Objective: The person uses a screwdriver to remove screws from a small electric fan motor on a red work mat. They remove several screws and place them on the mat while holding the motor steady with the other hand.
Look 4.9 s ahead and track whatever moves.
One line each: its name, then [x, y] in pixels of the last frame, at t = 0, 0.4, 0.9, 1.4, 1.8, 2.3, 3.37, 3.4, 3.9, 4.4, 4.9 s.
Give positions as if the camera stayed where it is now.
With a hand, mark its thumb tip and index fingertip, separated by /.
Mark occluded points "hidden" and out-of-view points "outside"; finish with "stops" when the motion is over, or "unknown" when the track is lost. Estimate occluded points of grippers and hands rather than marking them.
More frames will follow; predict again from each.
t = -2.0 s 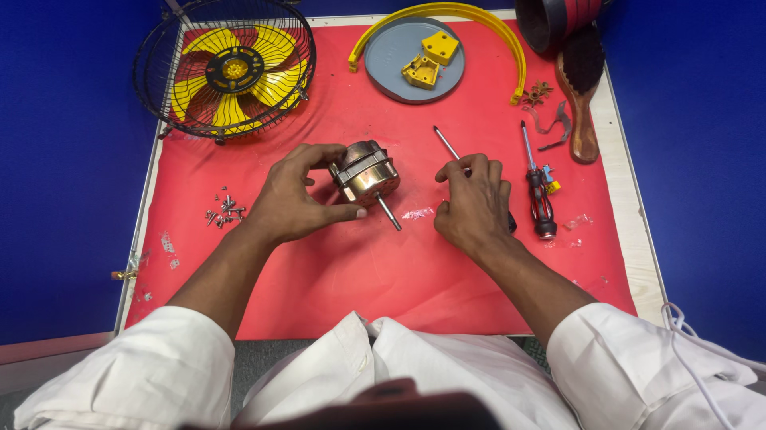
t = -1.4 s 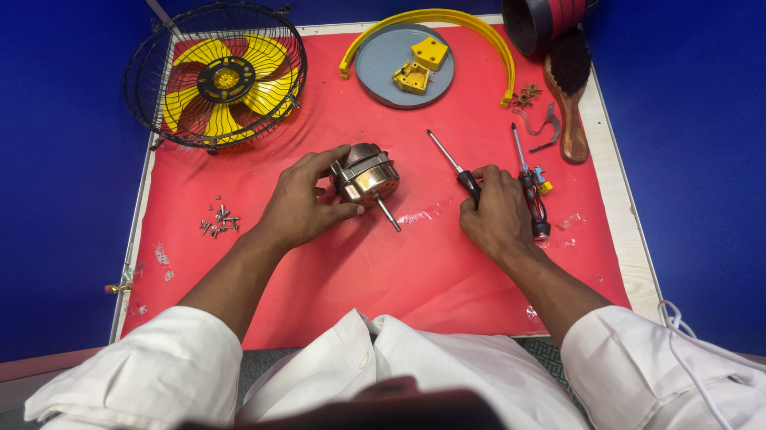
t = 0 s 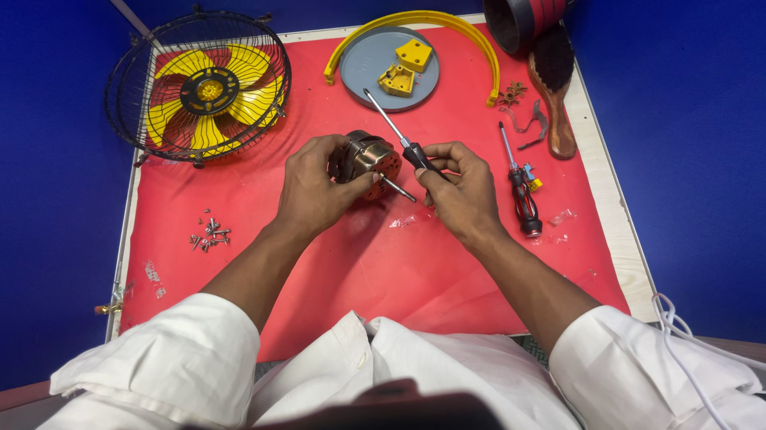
small metal fan motor: [366, 162] [376, 160] [345, 161] stops
large black-handled screwdriver: [414, 154] [421, 159] [411, 172] [414, 179] [417, 185] [416, 188] [418, 190] [418, 190] [423, 183] [421, 175] [420, 176]
left hand: [373, 180]/[348, 143] [386, 179]/[362, 142] [358, 165]/[330, 133] [362, 160]/[333, 127] [366, 163]/[339, 127] [363, 164]/[344, 126] [359, 171]/[344, 129] [360, 171]/[344, 129] [363, 172]/[344, 130] stops
right hand: [420, 172]/[422, 156] [429, 179]/[430, 159] [424, 195]/[422, 176] [426, 202]/[422, 182] [432, 207]/[424, 190] [425, 214]/[424, 187] [431, 206]/[417, 199] [430, 209]/[416, 196] [450, 197]/[447, 186] [458, 182]/[457, 188] [464, 181]/[454, 185]

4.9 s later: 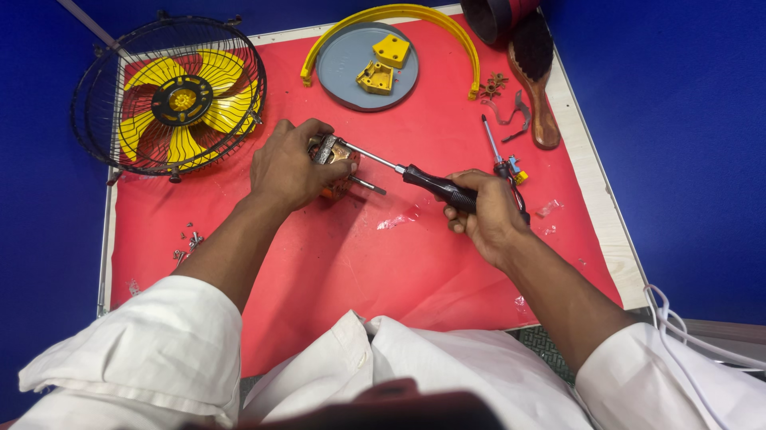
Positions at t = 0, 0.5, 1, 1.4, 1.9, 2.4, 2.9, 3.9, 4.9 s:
right hand: [455, 177]/[446, 182] [459, 169]/[443, 176] [457, 166]/[444, 170] [450, 177]/[443, 165] [444, 186]/[438, 171] [451, 188]/[452, 166] [446, 187]/[446, 170] [443, 190]/[446, 168] [450, 196]/[453, 173]

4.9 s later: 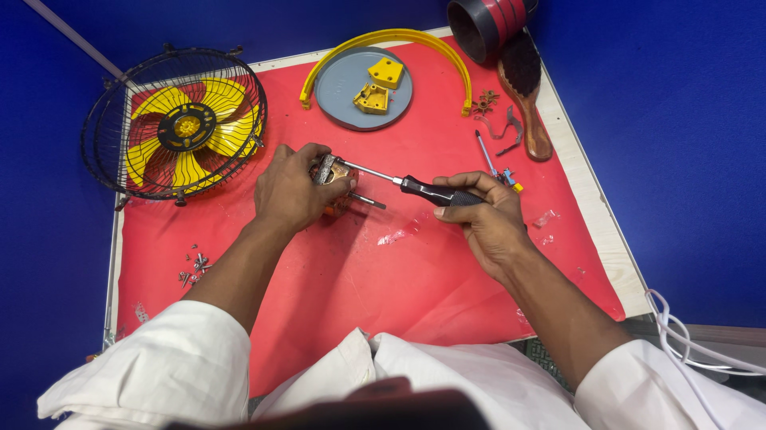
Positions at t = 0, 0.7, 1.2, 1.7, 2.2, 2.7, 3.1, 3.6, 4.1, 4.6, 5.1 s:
right hand: [449, 212]/[451, 190] [455, 193]/[442, 194] [452, 187]/[441, 189] [451, 198]/[440, 192] [453, 187]/[440, 187] [452, 193]/[438, 203] [454, 178]/[442, 191] [459, 184]/[443, 197] [456, 190]/[440, 203] [457, 185]/[439, 197] [456, 180]/[440, 196]

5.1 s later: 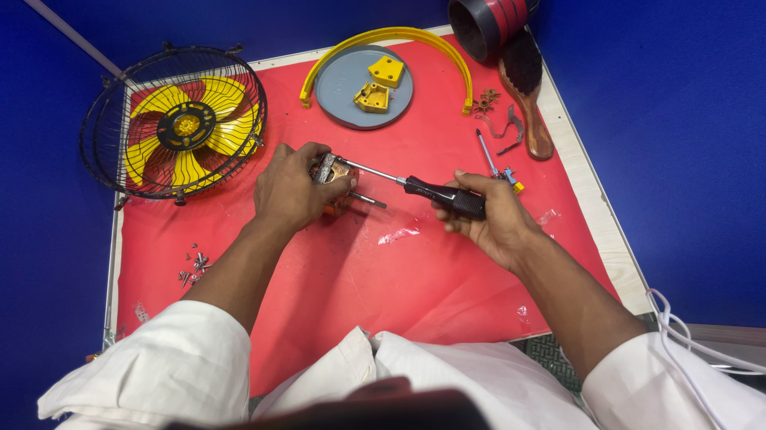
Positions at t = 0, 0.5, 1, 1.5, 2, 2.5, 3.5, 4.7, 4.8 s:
right hand: [457, 178]/[442, 194] [458, 174]/[447, 187] [456, 174]/[447, 183] [450, 182]/[443, 181] [445, 204]/[445, 180] [453, 206]/[451, 183] [443, 213]/[442, 191] [446, 192]/[439, 186] [456, 184]/[436, 192]

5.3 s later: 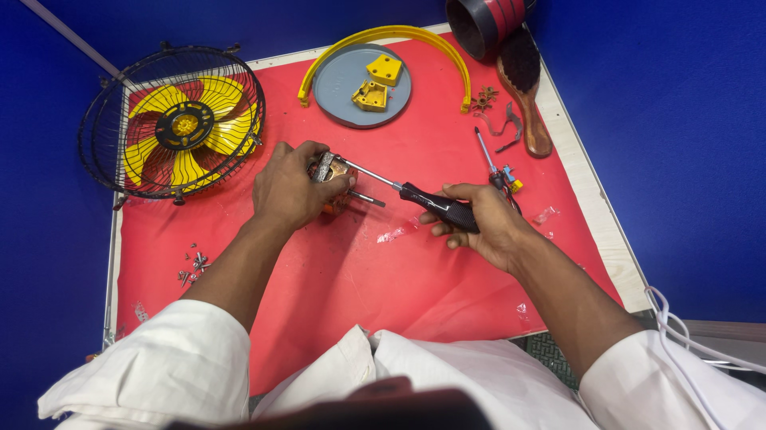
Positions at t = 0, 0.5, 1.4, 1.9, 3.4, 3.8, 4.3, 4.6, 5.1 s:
right hand: [446, 189]/[431, 204] [463, 175]/[456, 175] [446, 194]/[444, 184] [447, 189]/[442, 184] [457, 188]/[440, 189] [452, 178]/[434, 187] [445, 184]/[432, 194] [441, 198]/[441, 179] [449, 196]/[447, 178]

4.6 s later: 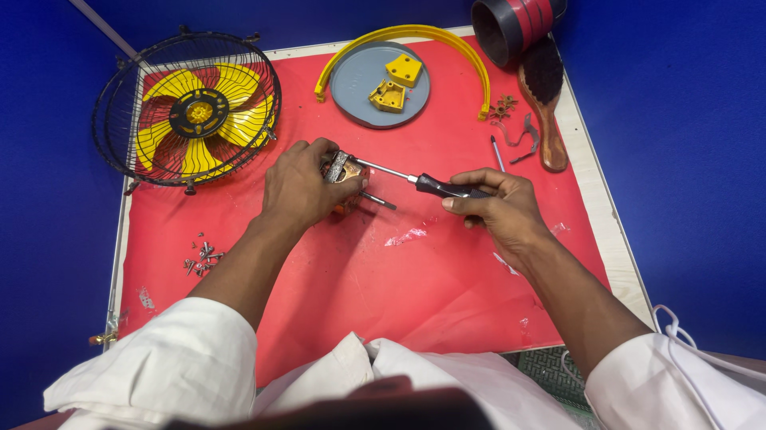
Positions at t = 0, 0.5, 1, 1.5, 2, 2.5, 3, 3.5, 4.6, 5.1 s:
large black-handled screwdriver: [426, 184] [427, 183] [424, 187] [428, 195] [453, 194] [442, 190] stops
long motor screw: [349, 159] [351, 159] [350, 160] [351, 160] [351, 159] [353, 158] [354, 161] [351, 163] [364, 165] [352, 156]
left hand: [365, 185]/[333, 154] [365, 186]/[334, 155] [364, 186]/[334, 156] [364, 183]/[335, 153] [364, 180]/[331, 153] [365, 177]/[327, 152] [360, 183]/[329, 153] [363, 182]/[327, 155] [320, 154]/[313, 156] [334, 170]/[337, 160]
right hand: [449, 204]/[451, 185] [458, 203]/[457, 184] [458, 206]/[454, 191] [462, 208]/[454, 200] [471, 215]/[472, 206] [455, 224]/[458, 209] [366, 167]/[364, 152] [363, 166]/[364, 169] [375, 171]/[370, 168] [366, 170]/[362, 167]

